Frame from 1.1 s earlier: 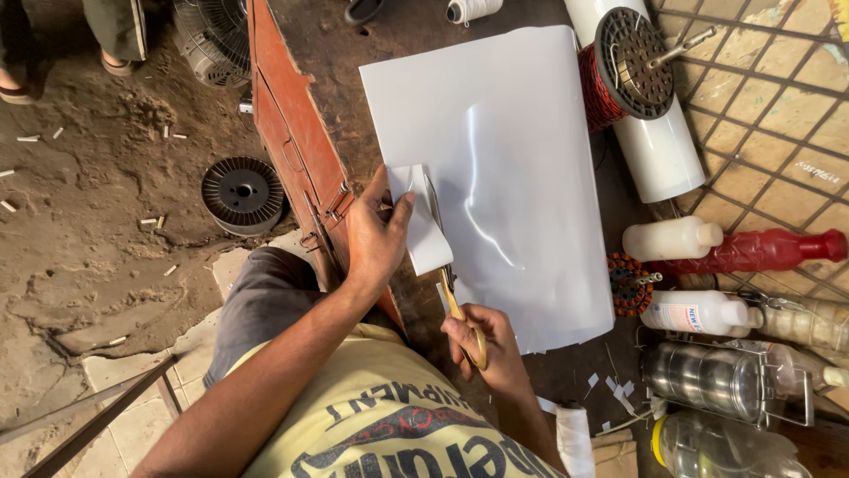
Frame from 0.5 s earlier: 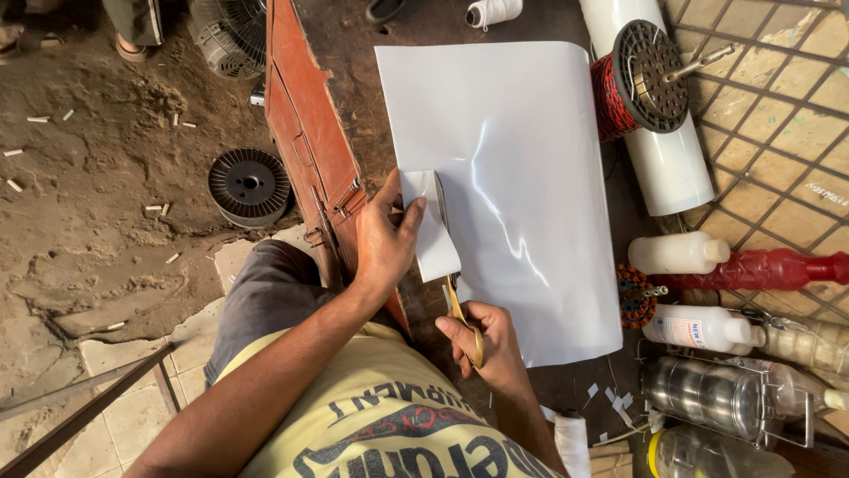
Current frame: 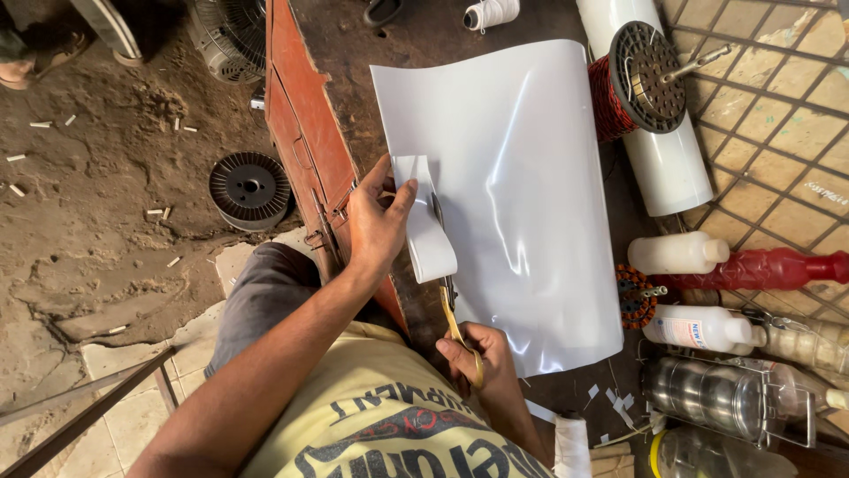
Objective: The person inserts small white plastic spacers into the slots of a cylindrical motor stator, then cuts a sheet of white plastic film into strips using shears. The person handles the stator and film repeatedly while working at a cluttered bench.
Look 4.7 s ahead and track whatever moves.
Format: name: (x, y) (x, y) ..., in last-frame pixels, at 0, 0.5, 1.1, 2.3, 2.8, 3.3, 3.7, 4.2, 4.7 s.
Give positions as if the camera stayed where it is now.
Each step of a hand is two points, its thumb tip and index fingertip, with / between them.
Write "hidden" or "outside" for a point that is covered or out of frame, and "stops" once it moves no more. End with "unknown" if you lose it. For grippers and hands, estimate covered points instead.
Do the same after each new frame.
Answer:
brass-handled shears: (447, 281) (451, 265) (459, 274) (486, 273) (486, 276) (481, 276) (482, 251) (482, 250) (478, 243)
large white plastic film sheet: (507, 199) (508, 205) (502, 198) (525, 205) (525, 215) (524, 225) (527, 237) (526, 240) (529, 254)
folded white plastic strip: (424, 220) (429, 234) (433, 234) (459, 256) (458, 263) (454, 237) (459, 249) (454, 238) (460, 252)
left hand: (414, 181)/(393, 152) (418, 197)/(389, 167) (424, 196)/(395, 160) (455, 203)/(423, 149) (458, 209)/(429, 151) (446, 162)/(410, 103) (446, 175)/(410, 117) (441, 159)/(406, 100) (440, 162)/(399, 106)
right hand: (441, 343)/(446, 355) (457, 311)/(446, 323) (449, 322)/(449, 329) (474, 339)/(458, 319) (464, 336)/(458, 332) (458, 339)/(455, 339) (470, 321)/(465, 322) (466, 330)/(461, 327) (479, 326)/(464, 322)

